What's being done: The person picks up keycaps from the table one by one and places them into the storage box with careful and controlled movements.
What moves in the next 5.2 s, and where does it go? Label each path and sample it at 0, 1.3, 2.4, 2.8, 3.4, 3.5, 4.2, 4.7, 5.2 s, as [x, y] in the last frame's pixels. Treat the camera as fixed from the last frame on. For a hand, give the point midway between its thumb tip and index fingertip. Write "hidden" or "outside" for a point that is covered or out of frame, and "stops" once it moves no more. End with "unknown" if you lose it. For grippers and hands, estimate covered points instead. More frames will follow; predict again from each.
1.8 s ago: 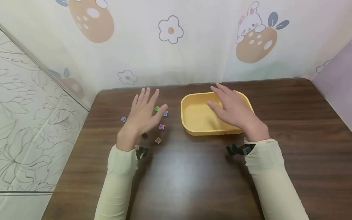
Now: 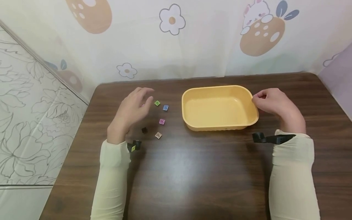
left hand: [157, 95] [170, 104] [171, 108] stops

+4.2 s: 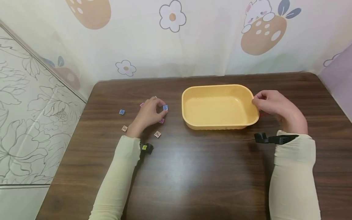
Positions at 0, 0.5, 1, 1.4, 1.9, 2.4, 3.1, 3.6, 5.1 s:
blue keycap: [165, 108] [165, 108] [165, 108] [165, 106] [163, 101] [165, 98] [188, 98] [201, 100] hidden
left hand: [171, 109] [171, 109] [171, 109] [170, 108] [168, 104] [171, 101] [193, 101] [208, 103] [209, 107]

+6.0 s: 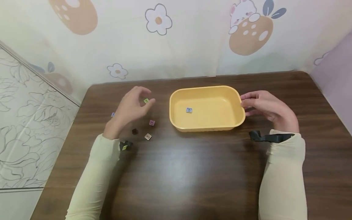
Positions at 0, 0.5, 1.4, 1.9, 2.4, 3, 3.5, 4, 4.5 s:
left hand: [157, 97] [130, 103] [119, 113] [118, 116] stops

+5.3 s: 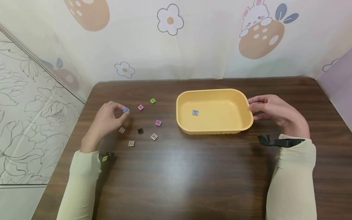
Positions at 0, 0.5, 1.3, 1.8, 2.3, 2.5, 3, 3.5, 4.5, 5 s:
blue keycap: [126, 110] [133, 107] [153, 100] [163, 98] [174, 97] [177, 97] [185, 100] [190, 103] [197, 110] [202, 124]
left hand: [131, 113] [137, 110] [158, 103] [168, 101] [179, 99] [183, 100] [189, 103] [195, 105] [202, 113] [203, 110]

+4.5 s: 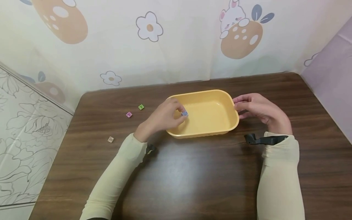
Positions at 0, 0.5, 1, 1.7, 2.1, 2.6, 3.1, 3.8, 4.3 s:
blue keycap: [185, 114] [190, 127] stops
left hand: [189, 116] [190, 114] [186, 111] [169, 111] [158, 114] [153, 124] [153, 129] [153, 130] [153, 128]

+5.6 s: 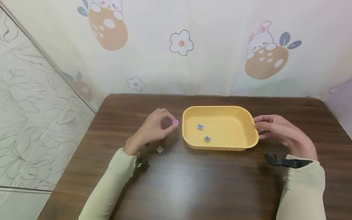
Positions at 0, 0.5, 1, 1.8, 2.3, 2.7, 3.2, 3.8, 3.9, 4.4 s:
pink keycap: [175, 122] [183, 119] [189, 119] [200, 125] [202, 128] [203, 130] stops
left hand: [181, 125] [189, 121] [194, 122] [205, 128] [206, 131] [207, 132] [208, 132] [192, 126] [187, 127] [173, 126]

